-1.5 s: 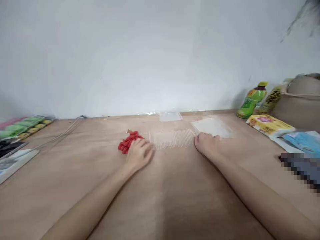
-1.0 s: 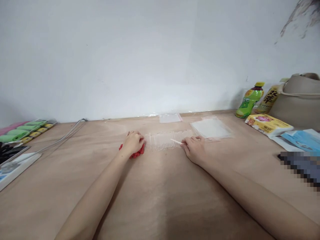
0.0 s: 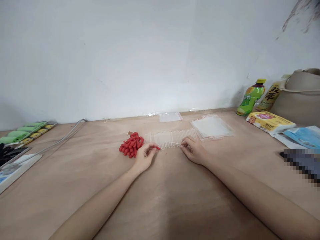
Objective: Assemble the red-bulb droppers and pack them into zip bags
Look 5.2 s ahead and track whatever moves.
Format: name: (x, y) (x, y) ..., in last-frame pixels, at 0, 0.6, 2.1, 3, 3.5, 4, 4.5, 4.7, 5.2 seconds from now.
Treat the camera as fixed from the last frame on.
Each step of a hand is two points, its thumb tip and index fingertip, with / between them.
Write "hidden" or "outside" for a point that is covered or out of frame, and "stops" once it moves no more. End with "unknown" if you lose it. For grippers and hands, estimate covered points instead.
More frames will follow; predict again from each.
red rubber bulb: (157, 147) (159, 146) (161, 154) (158, 154) (159, 153) (194, 128) stops
clear dropper tube: (175, 144) (168, 148) (169, 152) (168, 152) (169, 152) (199, 133) (198, 132) (196, 133) (198, 136)
left hand: (157, 148)/(158, 145) (159, 148)/(162, 147) (164, 155)/(165, 154) (163, 156)/(164, 153) (163, 156)/(165, 153) (161, 155)/(164, 148) (162, 155)/(164, 152) (162, 155)/(164, 154) (162, 155)/(165, 155)
right hand: (183, 147)/(183, 147) (173, 151)/(168, 149) (174, 152)/(168, 153) (173, 153)/(173, 156) (172, 153)/(173, 157) (200, 132)/(203, 138) (198, 134)/(200, 139) (198, 136)/(199, 139) (198, 129)/(202, 132)

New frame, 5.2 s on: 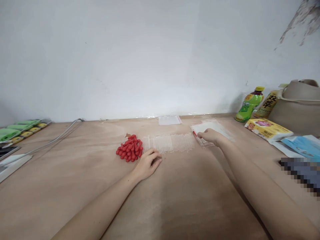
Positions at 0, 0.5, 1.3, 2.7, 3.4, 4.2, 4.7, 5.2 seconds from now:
red rubber bulb: hidden hidden (127, 131) (158, 155) (160, 161) (160, 161) (160, 162) (188, 128)
clear dropper tube: hidden (184, 138) (180, 145) (168, 155) (169, 160) (169, 161) (168, 161) (193, 133)
left hand: (160, 159)/(163, 159) (137, 138)/(137, 138) (135, 131)/(132, 133) (161, 157)/(163, 154) (163, 161)/(165, 162) (164, 162)/(165, 162) (164, 164)/(166, 163) (160, 161)/(162, 159)
right hand: (198, 134)/(201, 137) (190, 142)/(187, 138) (187, 149)/(185, 149) (173, 158)/(168, 156) (174, 161)/(169, 161) (174, 160)/(173, 163) (171, 161)/(173, 167) (193, 134)/(196, 140)

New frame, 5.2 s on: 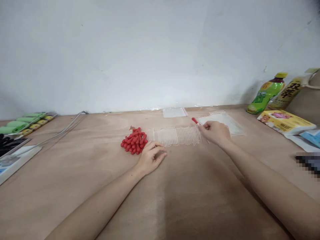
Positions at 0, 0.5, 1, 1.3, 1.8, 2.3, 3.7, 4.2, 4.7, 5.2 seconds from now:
red rubber bulb: (194, 121) (203, 126) stops
clear dropper tube: (200, 125) (207, 132) hidden hidden hidden hidden (207, 135) stops
red rubber bulb: hidden hidden hidden hidden (137, 127) (136, 125) (163, 157) (163, 159) (184, 126) (200, 125)
clear dropper tube: hidden hidden hidden hidden (195, 127) (187, 131) (172, 157) (172, 158) (191, 132) (205, 130)
left hand: (165, 154)/(167, 151) (165, 154)/(166, 154) (144, 130)/(141, 128) (140, 127)/(136, 127) (140, 124)/(137, 127) (142, 125)/(141, 123) (167, 159)/(167, 158) (168, 161)/(168, 159) (166, 157)/(166, 146) (167, 159)/(169, 151)
right hand: (199, 127)/(203, 132) (204, 131)/(208, 136) (202, 135)/(204, 138) (201, 134)/(204, 138) (198, 133)/(201, 138) (192, 136)/(188, 133) (179, 156)/(175, 157) (177, 158)/(178, 162) (194, 134)/(195, 140) (205, 131)/(209, 136)

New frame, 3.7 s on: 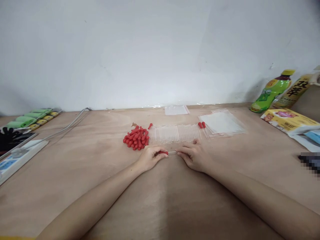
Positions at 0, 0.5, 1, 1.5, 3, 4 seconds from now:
red rubber bulb: (164, 153) (164, 154) (185, 123) (202, 122) stops
clear dropper tube: (173, 153) (173, 154) (192, 129) (207, 128) hidden (206, 130)
red rubber bulb: (150, 126) (150, 126) (150, 126) (150, 126) (158, 143) (164, 149)
clear dropper tube: hidden hidden hidden hidden (182, 134) (174, 151)
left hand: (168, 155)/(168, 154) (168, 157)/(169, 155) (166, 153)/(167, 142) (167, 155)/(170, 148) (165, 148)/(163, 143) (168, 151)/(168, 149)
right hand: (180, 152)/(176, 153) (178, 154)/(179, 159) (195, 131)/(196, 137) (206, 129)/(210, 134) (189, 138)/(186, 135) (181, 155)/(175, 152)

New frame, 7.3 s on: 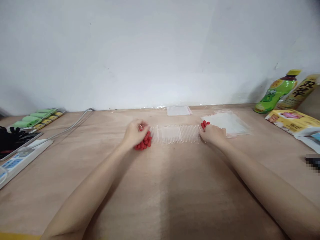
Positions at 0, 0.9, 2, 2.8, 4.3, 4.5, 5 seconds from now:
red rubber bulb: hidden (133, 110) (168, 149) (169, 153) (211, 122) stops
clear dropper tube: hidden (187, 136) (177, 150) (178, 153) hidden hidden hidden
left hand: (149, 127)/(148, 128) (140, 111)/(139, 112) (170, 152)/(172, 150) (173, 156)/(173, 155) (166, 149)/(167, 147) (144, 124)/(142, 126) (147, 128)/(141, 128)
right hand: (202, 129)/(205, 135) (194, 141)/(190, 140) (184, 153)/(181, 153) (182, 153)/(181, 157) (205, 130)/(207, 134) (203, 129)/(206, 136) (201, 133)/(203, 131)

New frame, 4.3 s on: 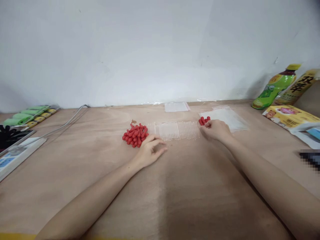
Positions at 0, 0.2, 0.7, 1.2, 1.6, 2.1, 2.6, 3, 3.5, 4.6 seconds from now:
red rubber bulb: hidden hidden hidden (136, 119) (140, 119) (164, 149) (167, 146) (167, 149) (166, 149) (179, 132)
clear dropper tube: hidden hidden hidden (197, 124) (197, 122) (179, 140) (176, 147) (175, 150) (175, 149) (188, 138)
left hand: (163, 146)/(164, 144) (141, 121)/(138, 123) (145, 125)/(138, 125) (142, 122)/(139, 124) (141, 113)/(139, 117) (168, 153)/(169, 149) (168, 147)/(168, 147) (169, 151)/(171, 150) (170, 151)/(171, 151) (166, 147)/(164, 141)
right hand: (203, 127)/(205, 131) (200, 126)/(204, 133) (199, 130)/(201, 128) (199, 128)/(203, 131) (200, 129)/(202, 130) (188, 145)/(182, 143) (183, 150)/(180, 149) (182, 151)/(178, 151) (180, 150)/(178, 152) (191, 140)/(193, 146)

